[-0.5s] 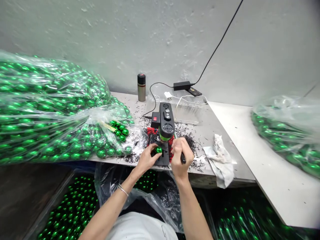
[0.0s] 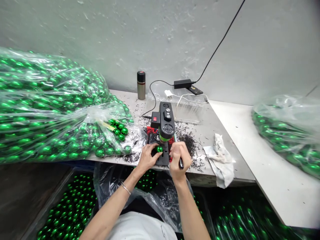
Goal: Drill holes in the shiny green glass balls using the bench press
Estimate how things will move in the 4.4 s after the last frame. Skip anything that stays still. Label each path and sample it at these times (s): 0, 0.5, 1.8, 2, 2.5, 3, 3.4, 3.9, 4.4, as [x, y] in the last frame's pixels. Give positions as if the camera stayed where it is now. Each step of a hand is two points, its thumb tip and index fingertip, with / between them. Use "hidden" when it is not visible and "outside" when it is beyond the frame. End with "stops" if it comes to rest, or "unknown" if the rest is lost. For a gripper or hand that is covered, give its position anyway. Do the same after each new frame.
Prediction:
shiny green ball: hidden hidden hidden [131, 128] [151, 144] [160, 150] stops
drill press lever with black grip: [180, 159] [174, 163] [178, 160] [178, 161] [184, 153] [182, 156] [175, 163] [174, 164] [180, 158]
left hand: [160, 152]/[159, 146] [160, 152]/[159, 146] [130, 131]/[130, 131] [134, 131]/[133, 128] [154, 145]/[151, 142] [161, 152]/[160, 146] stops
right hand: [176, 148]/[171, 158] [172, 157]/[168, 162] [174, 150]/[170, 159] [175, 150]/[169, 159] [179, 141]/[175, 154] [177, 145]/[174, 156] [172, 155]/[168, 162] [173, 158]/[167, 162] [177, 149]/[172, 158]

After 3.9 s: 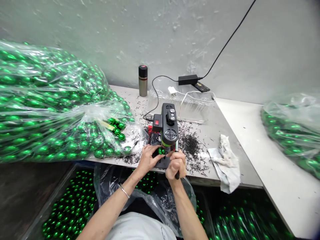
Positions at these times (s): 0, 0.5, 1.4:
drill press lever with black grip: [177, 169] [184, 165] [184, 167]
left hand: [163, 154]/[162, 147] [162, 154]/[161, 147] [137, 136]/[137, 131]
right hand: [175, 163]/[169, 166] [181, 155]/[175, 164] [180, 155]/[174, 164]

